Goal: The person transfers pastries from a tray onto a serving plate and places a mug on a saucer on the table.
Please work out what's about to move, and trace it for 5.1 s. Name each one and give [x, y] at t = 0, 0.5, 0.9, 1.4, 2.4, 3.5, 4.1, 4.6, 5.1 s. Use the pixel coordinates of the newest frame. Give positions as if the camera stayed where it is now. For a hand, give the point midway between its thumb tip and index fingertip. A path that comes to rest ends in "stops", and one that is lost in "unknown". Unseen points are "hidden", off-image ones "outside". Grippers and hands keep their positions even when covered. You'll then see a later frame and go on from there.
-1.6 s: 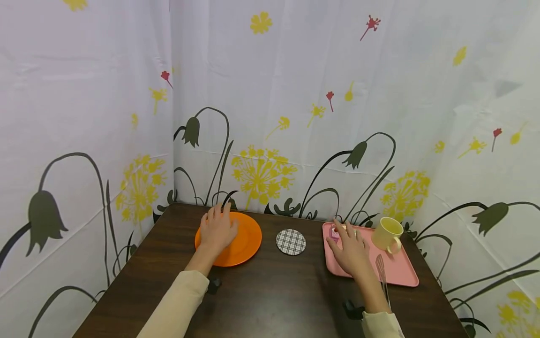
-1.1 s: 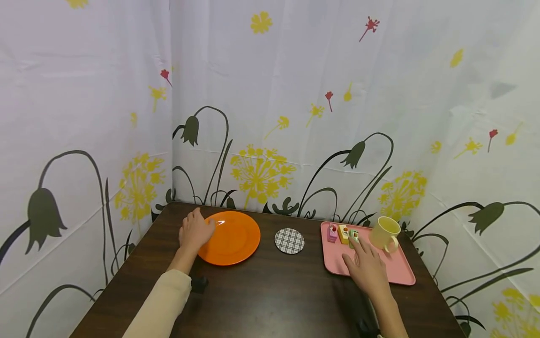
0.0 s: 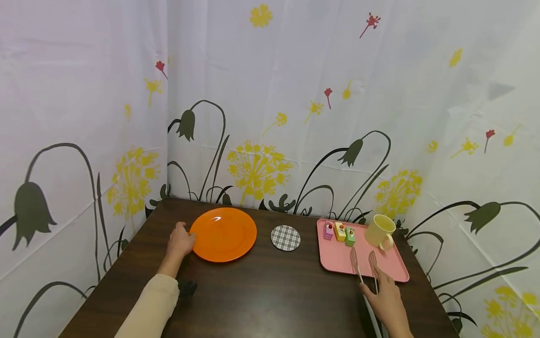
metal tongs: [370, 286] [370, 286] [370, 286] [369, 289] [348, 279] [338, 272] [332, 269] stops
right hand: [357, 272] [357, 280] [357, 283] [360, 297] [345, 282] [330, 272] [325, 265] stops

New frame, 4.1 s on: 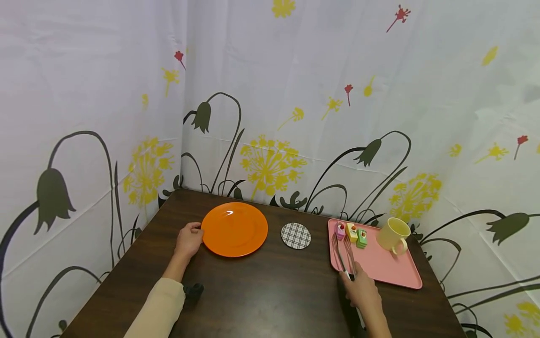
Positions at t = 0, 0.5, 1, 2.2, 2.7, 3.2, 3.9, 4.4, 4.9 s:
metal tongs: [348, 272] [347, 269] [347, 269] [347, 263] [336, 265] [326, 263] [305, 260] [286, 259] [266, 261]
pink cake slice: [340, 231] [340, 231] [341, 231] [341, 224] [326, 222] [315, 218] [292, 212] [270, 214] [247, 218]
right hand: [335, 266] [333, 265] [334, 267] [335, 261] [323, 258] [313, 256] [290, 250] [270, 252] [250, 255]

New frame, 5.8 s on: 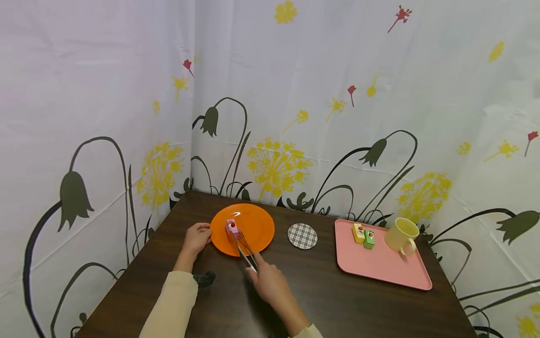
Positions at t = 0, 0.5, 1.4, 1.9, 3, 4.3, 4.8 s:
metal tongs: [251, 263] [247, 261] [250, 263] [262, 262] [290, 269] [333, 278] [353, 280]
right hand: [239, 261] [238, 260] [239, 258] [250, 257] [277, 263] [322, 270] [341, 275]

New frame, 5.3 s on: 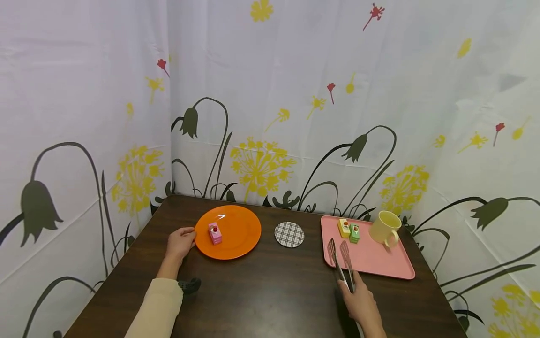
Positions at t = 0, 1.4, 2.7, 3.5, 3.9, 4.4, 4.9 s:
metal tongs: [347, 279] [354, 271] [353, 266] stops
right hand: [335, 273] [344, 266] [343, 259] [342, 258] [340, 259] [342, 262] [342, 264]

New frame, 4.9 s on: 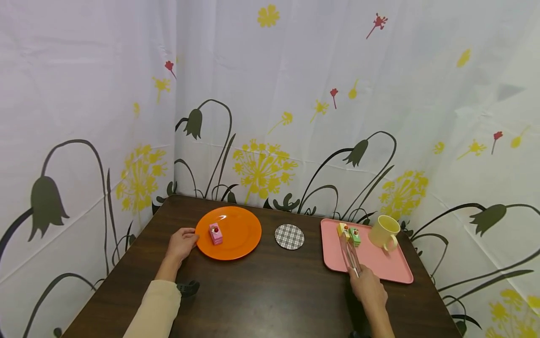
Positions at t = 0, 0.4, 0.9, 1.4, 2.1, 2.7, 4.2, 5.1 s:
metal tongs: [354, 267] [352, 266] [350, 263] [344, 260] [326, 256] [303, 255] [260, 259] [251, 260]
yellow cake slice: [343, 231] [343, 227] [338, 225] [330, 219] [311, 213] [283, 211] [237, 224] [231, 229]
right hand: [341, 267] [340, 266] [337, 264] [327, 260] [309, 254] [285, 251] [247, 260] [240, 260]

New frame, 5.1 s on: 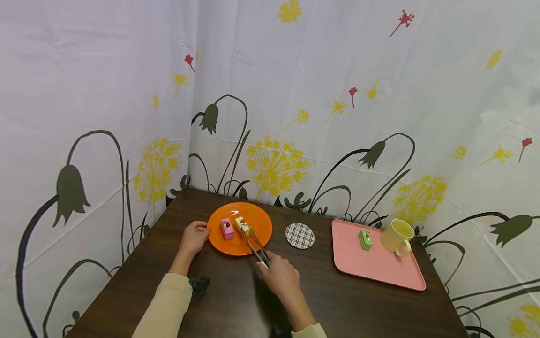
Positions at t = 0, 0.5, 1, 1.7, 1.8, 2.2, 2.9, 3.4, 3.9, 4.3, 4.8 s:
metal tongs: [262, 257] [260, 256] [261, 257] [269, 255] [269, 255] [278, 254] [312, 260] [337, 264] [355, 274] [372, 276] [386, 276]
right hand: [250, 257] [249, 255] [250, 253] [255, 251] [255, 251] [265, 250] [297, 252] [318, 254] [339, 264] [357, 267] [370, 266]

